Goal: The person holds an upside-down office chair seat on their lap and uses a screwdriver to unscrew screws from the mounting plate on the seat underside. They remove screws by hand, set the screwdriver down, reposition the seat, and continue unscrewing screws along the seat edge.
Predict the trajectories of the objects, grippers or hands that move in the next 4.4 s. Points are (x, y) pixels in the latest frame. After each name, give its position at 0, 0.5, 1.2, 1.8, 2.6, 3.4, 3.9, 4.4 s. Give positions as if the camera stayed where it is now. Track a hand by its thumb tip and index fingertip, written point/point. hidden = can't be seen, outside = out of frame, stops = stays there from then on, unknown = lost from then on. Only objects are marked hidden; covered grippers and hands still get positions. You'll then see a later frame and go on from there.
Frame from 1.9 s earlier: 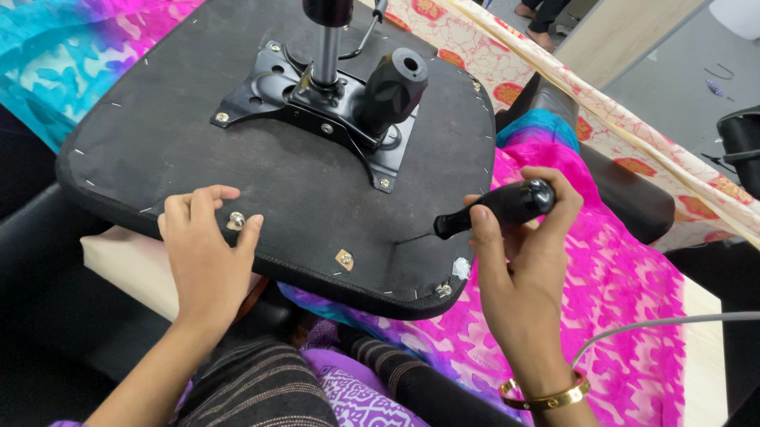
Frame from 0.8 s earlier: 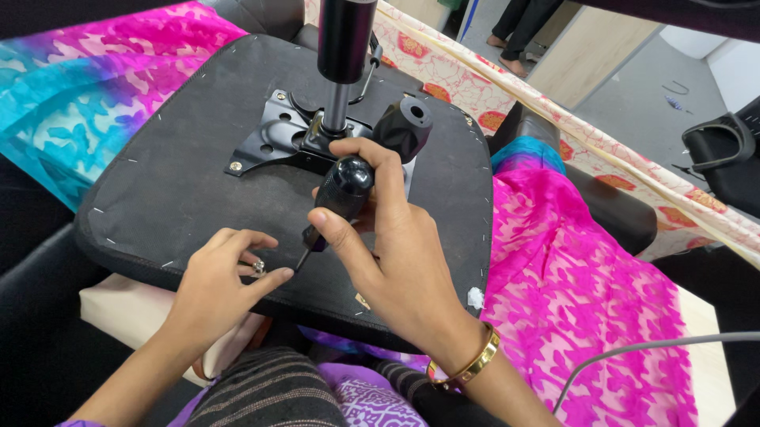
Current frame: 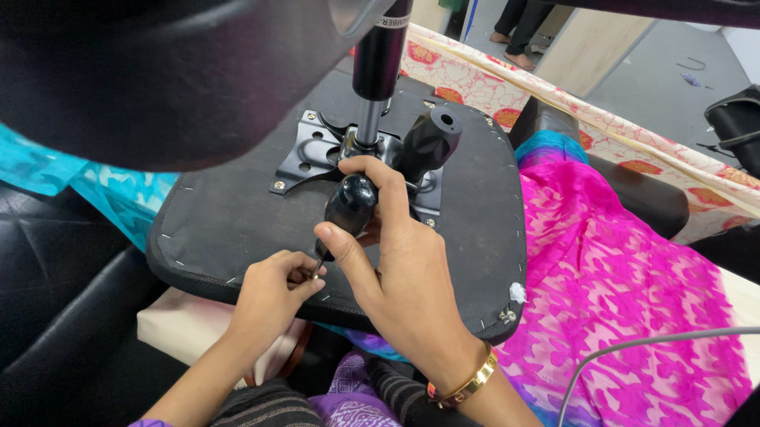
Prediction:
black-handled screwdriver: (346, 216) (368, 200) (464, 214) (481, 215) (452, 213) (418, 203) (364, 212) (329, 215)
black office chair seat with swivel base: (350, 190) (350, 190) (357, 184) (365, 184) (370, 178) (352, 179) stops
left hand: (322, 281)/(320, 270) (333, 277)/(332, 271) (371, 160)/(332, 109) (404, 87)/(360, 66) (402, 91)/(366, 51) (314, 253)/(311, 249) (319, 288)/(319, 281) (332, 283)/(321, 283)
right hand: (322, 226)/(350, 166) (351, 192)/(393, 142) (460, 199)/(509, 167) (475, 204)/(517, 169) (443, 206)/(483, 166) (408, 198)/(468, 146) (348, 210)/(389, 148) (303, 227)/(333, 166)

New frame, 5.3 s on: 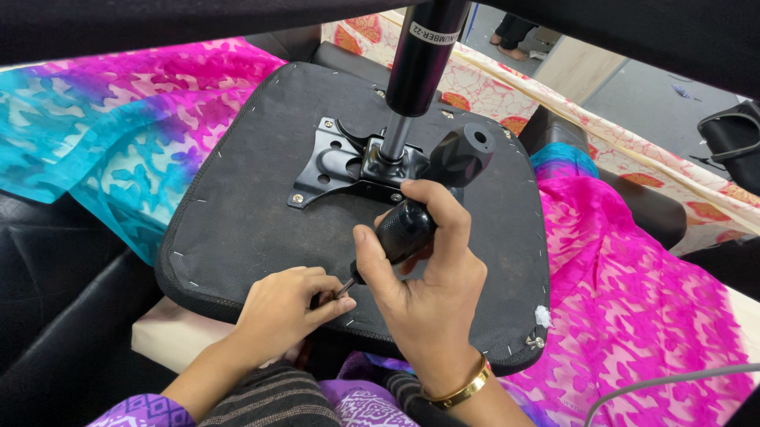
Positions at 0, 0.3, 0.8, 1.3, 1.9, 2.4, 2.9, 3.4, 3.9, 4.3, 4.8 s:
black-handled screwdriver: (392, 241) (382, 246) (387, 251) (386, 241) (374, 234) (368, 233) (367, 236) (369, 232) (362, 229) stops
right hand: (361, 230)/(411, 185) (396, 257)/(406, 192) (391, 241)/(402, 196) (411, 226)/(397, 183) (396, 235)/(393, 185) (391, 221)/(391, 181) (360, 229)/(393, 192) (399, 233)/(387, 182) (391, 238)/(370, 183) (378, 232)/(377, 176) (382, 236)/(373, 183)

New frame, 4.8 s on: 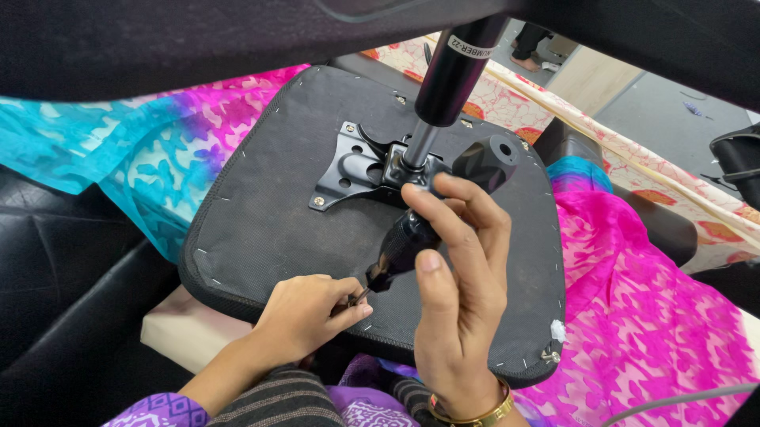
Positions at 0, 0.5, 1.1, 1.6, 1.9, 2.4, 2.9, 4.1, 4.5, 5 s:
black-handled screwdriver: (401, 247) (397, 246) (395, 249) (399, 255) (411, 259) (416, 248) (414, 241) (362, 279) (407, 262) (439, 263)
left hand: (370, 309)/(355, 302) (368, 309)/(355, 302) (367, 311)/(357, 302) (370, 311)/(357, 304) (370, 313)/(360, 293) (366, 312)/(352, 301) (362, 317)/(366, 292) (348, 316)/(357, 297) (366, 313)/(373, 282) (365, 310)/(367, 300)
right hand: (424, 253)/(417, 200) (420, 259)/(411, 203) (410, 261)/(410, 208) (420, 257)/(407, 207) (381, 239)/(407, 222) (424, 238)/(434, 197) (422, 245)/(452, 194) (343, 307)/(333, 280) (374, 299)/(367, 248) (372, 291)/(381, 264)

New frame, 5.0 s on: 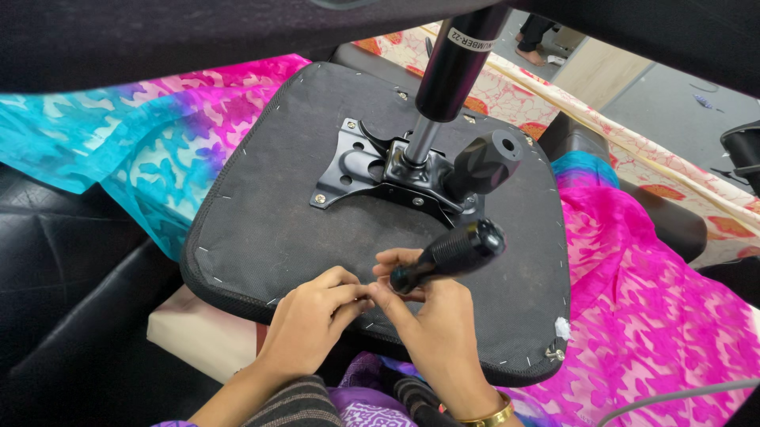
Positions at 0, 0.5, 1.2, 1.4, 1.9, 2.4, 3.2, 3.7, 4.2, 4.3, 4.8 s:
black-handled screwdriver: (442, 259) (436, 248) (404, 229) (394, 231) (392, 240) (399, 239) (394, 252) (404, 257) (401, 237) (405, 235) (381, 232)
left hand: (367, 306)/(369, 296) (373, 306)/(369, 293) (370, 309)/(363, 292) (361, 303)/(362, 292) (369, 302)/(360, 297) (365, 303)/(363, 294) (361, 305)/(365, 294) (362, 306)/(370, 277) (364, 297)/(367, 289) (370, 299)/(365, 286) (360, 303)/(363, 293)
right hand: (374, 287)/(383, 260) (375, 285)/(388, 274) (374, 283)/(380, 261) (368, 282)/(383, 264) (364, 288)/(383, 286) (362, 291)/(387, 286) (356, 296)/(367, 277) (360, 298)/(373, 286) (370, 289)/(365, 267) (375, 289)/(374, 269) (364, 295)/(360, 272)

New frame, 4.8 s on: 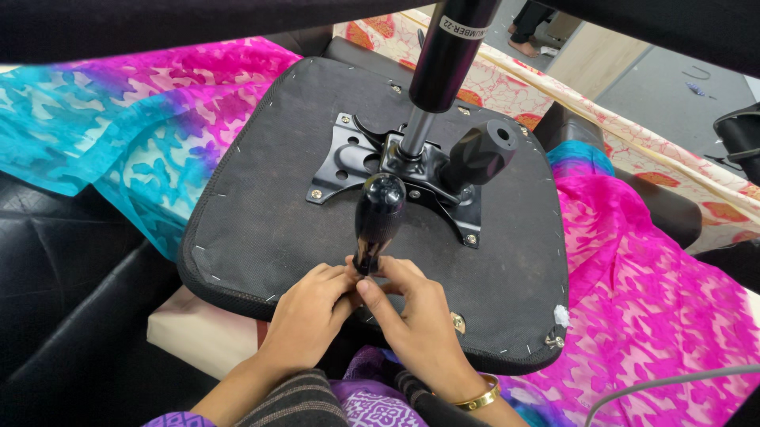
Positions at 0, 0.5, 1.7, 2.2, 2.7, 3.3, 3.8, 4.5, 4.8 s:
black-handled screwdriver: (376, 224) (402, 238) (372, 232) (409, 244) (418, 260) (384, 233) (401, 218) (409, 235) (405, 228)

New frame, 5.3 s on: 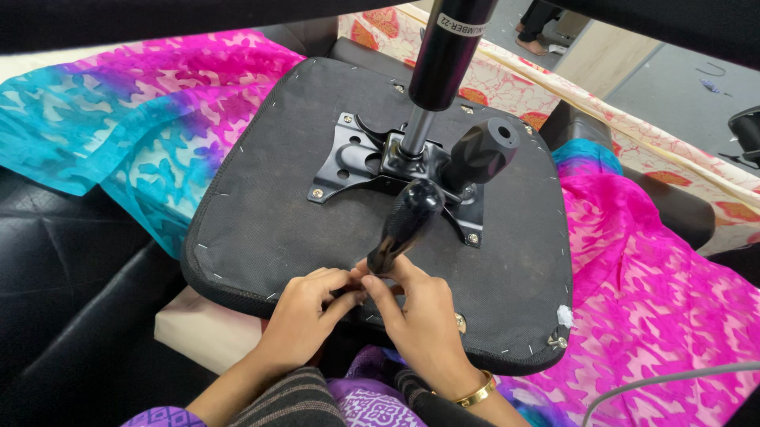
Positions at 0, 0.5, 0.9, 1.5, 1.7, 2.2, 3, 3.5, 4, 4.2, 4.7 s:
black-handled screwdriver: (404, 228) (403, 251) (415, 243) (396, 217) (378, 214) (399, 229) (410, 233) (412, 235) (406, 235) (391, 224) (400, 231)
left hand: (362, 292)/(368, 280) (359, 295)/(364, 280) (367, 296)/(368, 282) (370, 295)/(368, 275) (361, 288)/(370, 275) (368, 292)/(368, 276) (373, 294)/(370, 287) (373, 299)/(373, 283) (371, 294)/(367, 274) (371, 290)/(371, 281) (382, 288)/(369, 245)
right hand: (367, 276)/(363, 263) (360, 283)/(361, 260) (362, 283)/(378, 273) (361, 268)/(389, 252) (355, 279)/(382, 236) (361, 275)/(386, 257) (356, 261)/(392, 248) (372, 251)/(442, 191) (382, 231)/(438, 193) (408, 240)/(425, 193) (368, 223)/(422, 186)

